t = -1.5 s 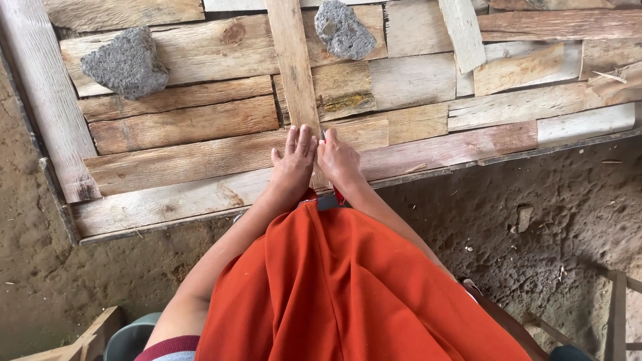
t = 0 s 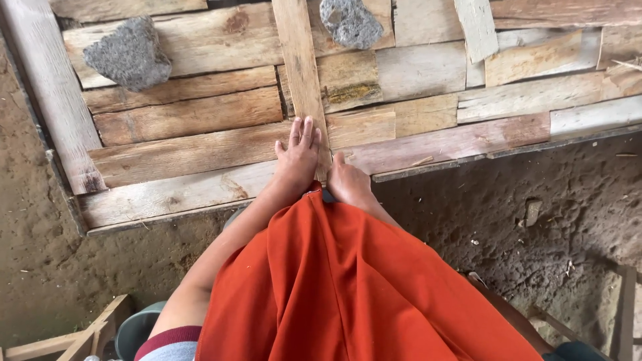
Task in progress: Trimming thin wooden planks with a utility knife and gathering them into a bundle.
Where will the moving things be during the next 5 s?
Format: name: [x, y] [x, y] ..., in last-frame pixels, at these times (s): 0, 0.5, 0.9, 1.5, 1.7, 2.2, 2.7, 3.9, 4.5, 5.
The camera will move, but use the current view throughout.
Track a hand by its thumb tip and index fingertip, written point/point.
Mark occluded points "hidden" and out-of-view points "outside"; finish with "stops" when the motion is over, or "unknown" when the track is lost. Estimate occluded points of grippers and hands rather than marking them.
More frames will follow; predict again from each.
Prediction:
red utility knife: hidden [341, 176] [344, 176] [340, 166] [339, 162] [336, 153] [342, 178] hidden hidden hidden
right hand: [333, 169]/[338, 168] [326, 140]/[333, 139] [326, 136]/[332, 134] [330, 155]/[335, 152] [331, 165]/[337, 162] [335, 162]/[342, 158] [326, 139]/[333, 137] [331, 162]/[337, 158] stops

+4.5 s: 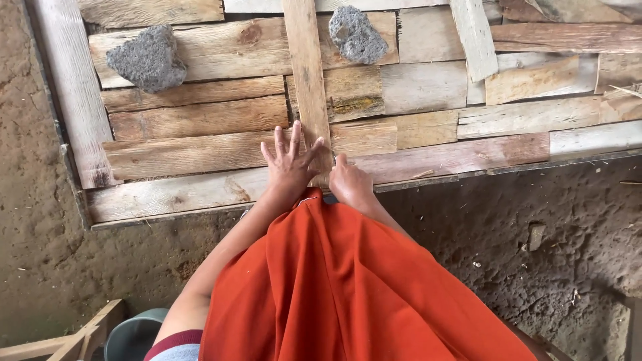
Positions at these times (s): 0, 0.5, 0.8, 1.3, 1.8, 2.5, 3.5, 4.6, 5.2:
red utility knife: hidden hidden hidden hidden [345, 186] [346, 192] hidden [415, 117] [404, 165]
short rectangular wood piece: [364, 139] [364, 139] [364, 139] [364, 139] [364, 139] [364, 139] [364, 139] [364, 136] [378, 112]
right hand: [336, 171]/[341, 168] [334, 171]/[340, 167] [335, 173]/[341, 170] [334, 181]/[340, 178] [329, 146]/[335, 145] [332, 153]/[339, 149] [336, 180]/[343, 179] [385, 129]/[397, 123] [400, 112]/[409, 106]

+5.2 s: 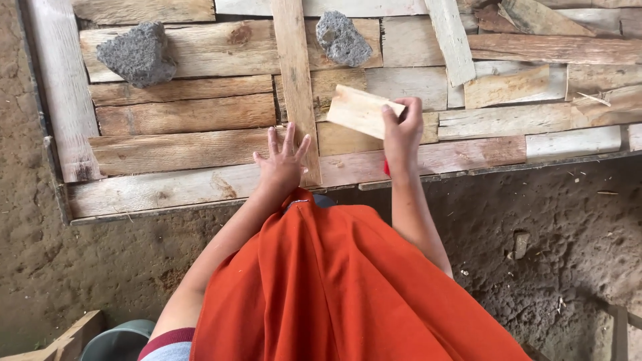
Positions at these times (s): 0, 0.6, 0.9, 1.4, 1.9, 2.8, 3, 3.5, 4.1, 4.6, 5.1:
red utility knife: [388, 160] [396, 143] stops
long straight tan wooden slat: [295, 70] [297, 70] [297, 69] [295, 68] [295, 70] [315, 41] [306, 49] [244, 33] [350, 57] [499, 73] [480, 24]
short rectangular wood piece: [363, 111] [367, 113] [367, 113] [356, 109] [342, 113] [307, 130] [301, 125] [271, 96] [374, 125] [478, 157] [485, 109]
left hand: [304, 170]/[308, 139] [304, 169]/[305, 135] [305, 169]/[307, 134] [307, 169]/[303, 130] [306, 159]/[297, 131] [306, 125]/[301, 121] [297, 119]/[294, 113] [262, 90]/[254, 79] [370, 128]/[357, 117] [486, 145]/[476, 133] [493, 98]/[480, 95]
right hand: [383, 110]/[393, 105] [341, 167]/[339, 161] [339, 169]/[339, 167] [367, 123]/[364, 112] [339, 121]/[353, 117] [307, 135]/[313, 117] [339, 130]/[340, 128] [335, 168]/[333, 161] [395, 162]/[395, 156] [513, 165]/[512, 162] [529, 101]/[528, 93]

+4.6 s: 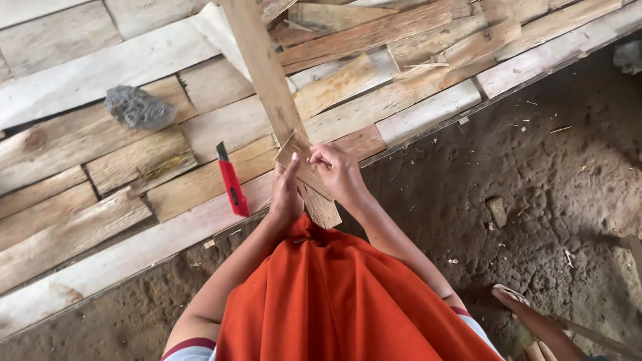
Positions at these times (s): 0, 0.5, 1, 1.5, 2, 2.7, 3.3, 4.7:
long straight tan wooden slat: [269, 85] [237, 49] [215, 52] [196, 53] [194, 64] [223, 56] [217, 51] [297, 5]
short rectangular wood piece: [304, 165] [293, 121] [276, 107] [267, 105] [262, 106] [277, 108] [277, 107] [355, 63]
short yellowish plank: [334, 86] [334, 86] [323, 94] [329, 96] [328, 94] [277, 67] [278, 61] hidden
whitish plank: [223, 38] [223, 38] [223, 38] [223, 38] [223, 38] [227, 27] [216, 22] [281, 27]
left hand: [295, 154]/[290, 144] [289, 107]/[278, 108] [270, 91]/[261, 94] [260, 88]/[248, 94] [249, 93]/[239, 98] [269, 91]/[258, 95] [271, 91]/[261, 92] [333, 51]/[335, 48]
right hand: [319, 165]/[312, 164] [328, 96]/[322, 90] [330, 100]/[326, 80] [337, 102]/[330, 81] [338, 88]/[331, 87] [270, 68]/[275, 58] [272, 60]/[270, 52] [361, 50]/[364, 40]

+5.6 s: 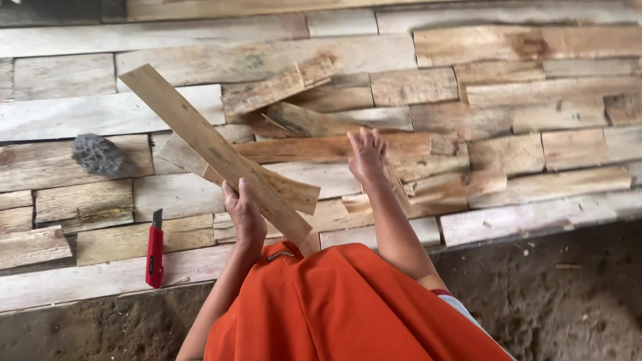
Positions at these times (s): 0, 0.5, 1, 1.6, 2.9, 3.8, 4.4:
long straight tan wooden slat: [211, 148] [183, 129] [213, 113] [199, 104] [184, 108] [191, 107] [181, 88]
short yellowish plank: [276, 188] [263, 166] hidden hidden hidden hidden hidden
whitish plank: [182, 154] [157, 141] hidden hidden hidden hidden hidden
long reddish-brown plank: [326, 148] [319, 127] [225, 134] [213, 125] [205, 146] [212, 146] [191, 132]
speckled rough-edged plank: [283, 84] [283, 84] [283, 84] [283, 82] [256, 151] [261, 152] [227, 106]
gray-stained tan plank: [311, 121] [311, 121] [311, 121] [311, 121] [316, 124] [314, 129] [245, 117]
long jagged brown plank: [396, 131] [396, 131] [396, 131] [396, 131] [396, 131] [387, 131] [336, 128]
left hand: [241, 181]/[236, 175] [224, 167]/[216, 161] [238, 132]/[224, 144] [234, 132]/[224, 133] [245, 152]/[227, 151] [251, 155]/[230, 153] [268, 158]/[242, 145]
right hand: [352, 161]/[350, 137] [359, 140]/[358, 132] [290, 127]/[286, 118] [301, 97]/[291, 82] [325, 133]/[322, 117] [321, 139]/[321, 128] [270, 135]/[238, 94]

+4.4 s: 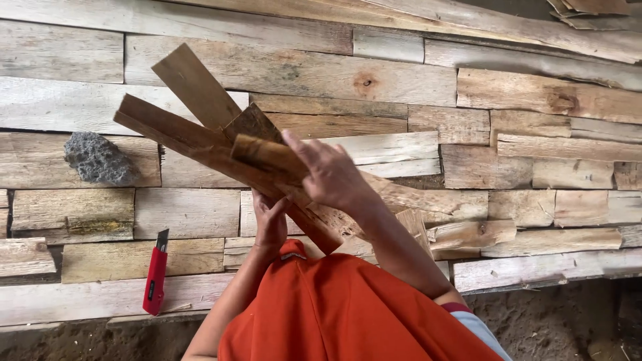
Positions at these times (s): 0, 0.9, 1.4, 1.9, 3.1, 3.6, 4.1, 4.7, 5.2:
long straight tan wooden slat: [209, 102] [139, 151] [223, 216] [236, 297] [180, 288] [371, 255] [527, 214] outside outside
short rectangular wood piece: [414, 231] [411, 236] [409, 238] [408, 243] [463, 289] [427, 284] [543, 293] outside outside
short yellowish plank: hidden hidden hidden hidden hidden [395, 271] [511, 243] outside outside
long reddish-brown plank: [216, 155] [142, 191] [222, 252] [240, 336] [180, 329] [353, 287] [489, 228] outside outside
speckled rough-edged plank: [256, 125] [199, 154] [258, 201] [262, 261] [241, 257] hidden hidden hidden hidden
gray-stained tan plank: [291, 162] [267, 189] [365, 259] [398, 318] [334, 328] outside [547, 310] outside outside
long jagged brown plank: [396, 199] [390, 165] [482, 227] [501, 254] [443, 266] outside outside outside outside
tan plank with a knot: [456, 237] [456, 237] [456, 237] [462, 239] [484, 300] [478, 339] outside outside outside
left hand: [296, 193]/[268, 172] [247, 198]/[231, 200] [307, 247]/[285, 246] [323, 291]/[300, 286] [301, 292]/[278, 291] [427, 334]/[406, 289] [519, 291]/[491, 271] outside outside
right hand: [309, 177]/[284, 132] [415, 223]/[408, 214] [436, 247]/[429, 226] [417, 241]/[418, 231] [449, 292]/[455, 267] [419, 286]/[439, 257] [552, 325]/[541, 297] outside outside

